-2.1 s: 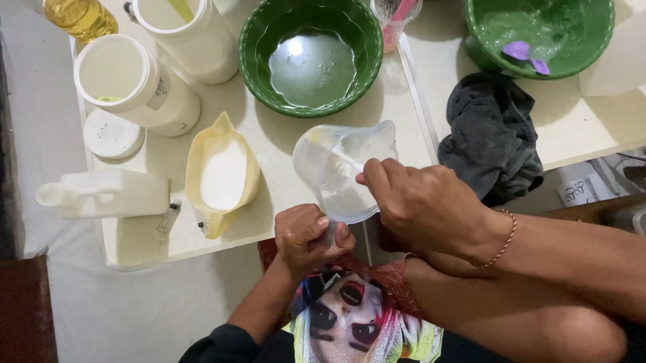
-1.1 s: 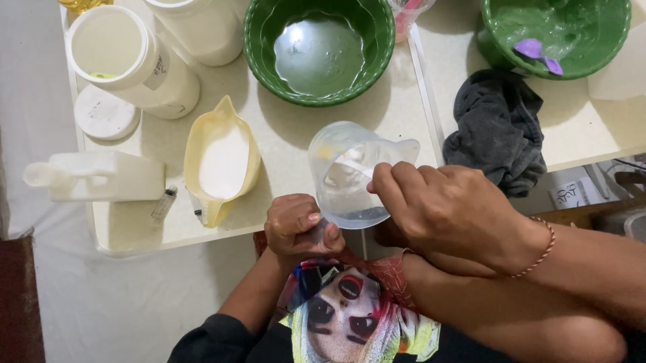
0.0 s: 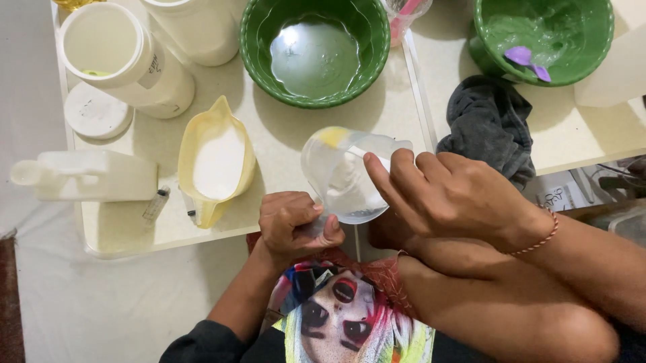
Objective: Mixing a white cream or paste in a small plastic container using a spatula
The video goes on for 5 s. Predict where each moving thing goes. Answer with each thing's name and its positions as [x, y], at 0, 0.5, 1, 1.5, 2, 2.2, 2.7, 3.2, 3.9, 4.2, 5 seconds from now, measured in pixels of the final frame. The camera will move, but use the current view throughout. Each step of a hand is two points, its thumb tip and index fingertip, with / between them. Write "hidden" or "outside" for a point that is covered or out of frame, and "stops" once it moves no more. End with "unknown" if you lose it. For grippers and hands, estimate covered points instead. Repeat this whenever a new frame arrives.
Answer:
clear plastic measuring jug: [346, 174] [335, 162] [343, 168] [335, 151] [344, 169] [332, 168] [335, 170] [335, 161] [340, 167] [324, 161] [331, 157]
yellow-tipped spatula with white handle: [363, 155] [361, 169] [362, 185] [370, 157] [354, 168] [357, 167] [358, 183] [362, 160] [356, 159] [354, 163] [357, 183]
left hand: [335, 216]/[311, 213] [335, 207]/[323, 204] [345, 210]/[340, 205] [322, 190]/[303, 185] [320, 196]/[304, 191] [313, 195]/[301, 195] [339, 210]/[327, 210] [330, 205]/[315, 202] [315, 186]/[300, 186] [316, 196]/[301, 197] [338, 212]/[330, 209]
right hand: [394, 177]/[371, 154] [396, 223]/[372, 174] [372, 186]/[361, 184] [384, 162]/[370, 154] [384, 178]/[365, 172] [379, 181]/[382, 176] [367, 179]/[363, 188] [376, 152]/[362, 158] [386, 169]/[375, 161] [390, 177]/[366, 165] [373, 184]/[354, 202]

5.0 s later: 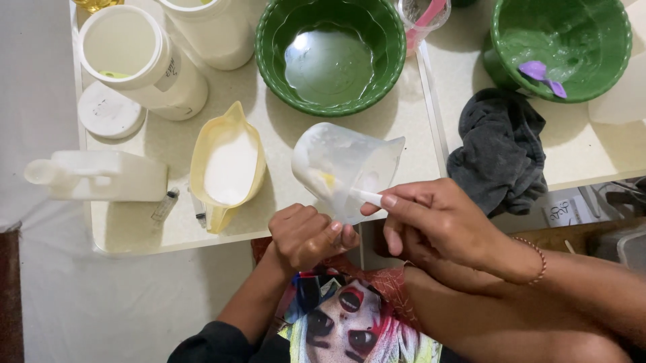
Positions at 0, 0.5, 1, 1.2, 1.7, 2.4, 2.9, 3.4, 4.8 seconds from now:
clear plastic measuring jug: [343, 170] [349, 168] [368, 186] [370, 188] [359, 176] [341, 164] [341, 166] [356, 171] [355, 175]
yellow-tipped spatula with white handle: [367, 198] [378, 189] [379, 193] [390, 174] [398, 160] [391, 167] [367, 197] [387, 177] [390, 167]
left hand: [348, 226]/[340, 224] [351, 227]/[345, 222] [346, 231]/[331, 225] [352, 233]/[337, 227] [345, 223]/[329, 220] [345, 220]/[331, 220] [343, 222]/[329, 220] [339, 213]/[327, 222] [357, 211]/[345, 224]
right hand: [384, 200]/[364, 216] [378, 217]/[374, 212] [396, 230]/[385, 192] [411, 205]/[398, 174] [426, 170]/[417, 176] [429, 185]/[394, 173] [380, 226]/[376, 200] [398, 189]/[390, 175] [436, 195]/[402, 169]

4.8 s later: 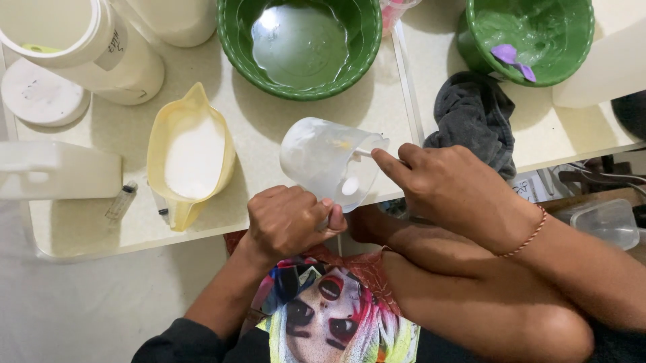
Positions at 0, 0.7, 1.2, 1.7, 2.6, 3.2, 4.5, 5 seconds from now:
clear plastic measuring jug: [330, 162] [321, 157] [313, 149] [324, 154] [354, 183] [353, 187] [331, 164] [334, 162]
yellow-tipped spatula with white handle: [366, 153] [356, 177] [346, 182] [363, 149] [348, 184] [353, 172] [345, 140] [353, 149]
left hand: [333, 201]/[322, 215] [328, 207]/[319, 209] [331, 207]/[323, 209] [323, 201]/[304, 199] [313, 195]/[306, 190] [319, 198]/[305, 194] [326, 191]/[317, 196] [337, 205]/[329, 207]
right hand: [413, 180]/[379, 155] [379, 188]/[359, 174] [365, 174]/[351, 178] [380, 164]/[368, 145] [372, 215]/[362, 189] [376, 185]/[355, 173] [359, 149]/[353, 135] [361, 193]/[370, 160]

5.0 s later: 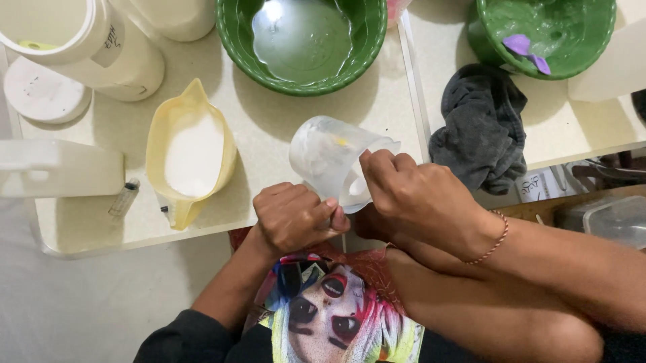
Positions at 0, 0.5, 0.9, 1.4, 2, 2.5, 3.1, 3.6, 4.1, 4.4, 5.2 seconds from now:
clear plastic measuring jug: [336, 161] [337, 172] [336, 166] [340, 158] [339, 160] [342, 166] [333, 165] [336, 171] [335, 169] [347, 175] [344, 203]
yellow-tipped spatula with white handle: [355, 148] [355, 178] [351, 183] [357, 175] [346, 177] [344, 184] [349, 183] [361, 164] [367, 175] [365, 173] [366, 206]
left hand: [339, 206]/[330, 208] [328, 214]/[328, 213] [337, 217]/[333, 214] [352, 221]/[348, 219] [349, 224]/[344, 226] [349, 224]/[344, 228] [345, 222]/[336, 239] [352, 232]/[339, 241] [337, 209]/[326, 212] [313, 203]/[303, 200] [307, 230]/[300, 225]
right hand: [364, 193]/[373, 159] [371, 198]/[384, 202] [371, 185]/[352, 183] [376, 177]/[362, 183] [375, 183]/[372, 190] [369, 193]/[372, 207] [382, 193]/[394, 202] [378, 177]/[393, 203] [374, 199]/[386, 169] [372, 194]/[373, 171] [366, 203]/[379, 189]

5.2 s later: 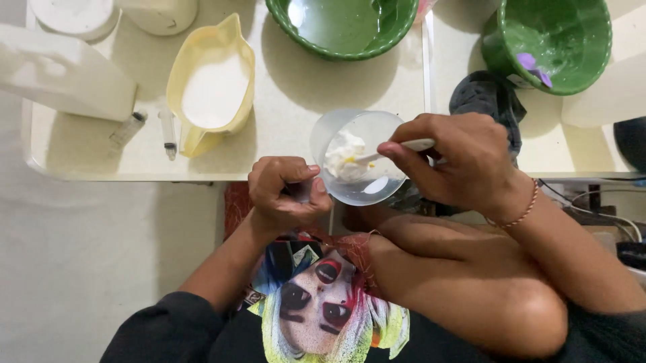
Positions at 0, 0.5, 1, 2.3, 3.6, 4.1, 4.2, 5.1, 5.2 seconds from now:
clear plastic measuring jug: [357, 157] [361, 137] [365, 141] [371, 151] [368, 146] [370, 144] [369, 143] [366, 136] [362, 134]
yellow-tipped spatula with white handle: [382, 154] [394, 128] [379, 128] [388, 129] [382, 107] [393, 113] [386, 127] [386, 120] [383, 108]
left hand: [316, 179]/[310, 172] [321, 156]/[307, 145] [324, 153]/[315, 145] [341, 169]/[334, 159] [338, 168]/[332, 157] [340, 166]/[332, 154] [338, 164]/[330, 154] [332, 164]/[319, 157] [337, 168]/[326, 160]
right hand: [382, 151]/[397, 140] [381, 141]/[378, 99] [382, 134]/[377, 132] [387, 126]/[391, 125] [385, 127]/[386, 115] [401, 106]/[393, 110] [390, 120]/[386, 126] [384, 122]/[386, 119] [383, 123]/[387, 114]

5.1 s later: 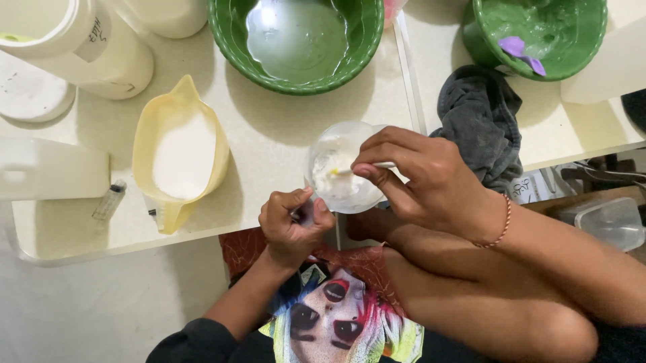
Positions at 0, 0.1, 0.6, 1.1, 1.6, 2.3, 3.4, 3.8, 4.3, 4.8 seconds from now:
clear plastic measuring jug: [348, 166] [343, 167] [344, 169] [350, 182] [341, 176] [343, 174] [344, 176] [342, 173] stops
yellow-tipped spatula with white handle: [360, 168] [355, 155] [348, 160] [369, 164] [375, 172] [344, 158] [362, 186] [365, 168] [363, 168] [378, 162]
left hand: [318, 200]/[304, 195] [323, 206]/[310, 200] [331, 211]/[314, 208] [343, 222]/[331, 219] [338, 219]/[323, 218] [344, 212]/[327, 211] [342, 217]/[335, 209] [321, 209]/[303, 209] [308, 202]/[294, 196] [300, 194]/[291, 190]
right hand: [358, 171]/[360, 167] [358, 169]/[360, 161] [348, 195]/[349, 177] [374, 166]/[388, 168] [382, 192]/[406, 186] [358, 189]/[344, 153] [380, 191]/[389, 209] [400, 183]/[378, 170] [388, 198]/[378, 168] [388, 161]/[386, 141]

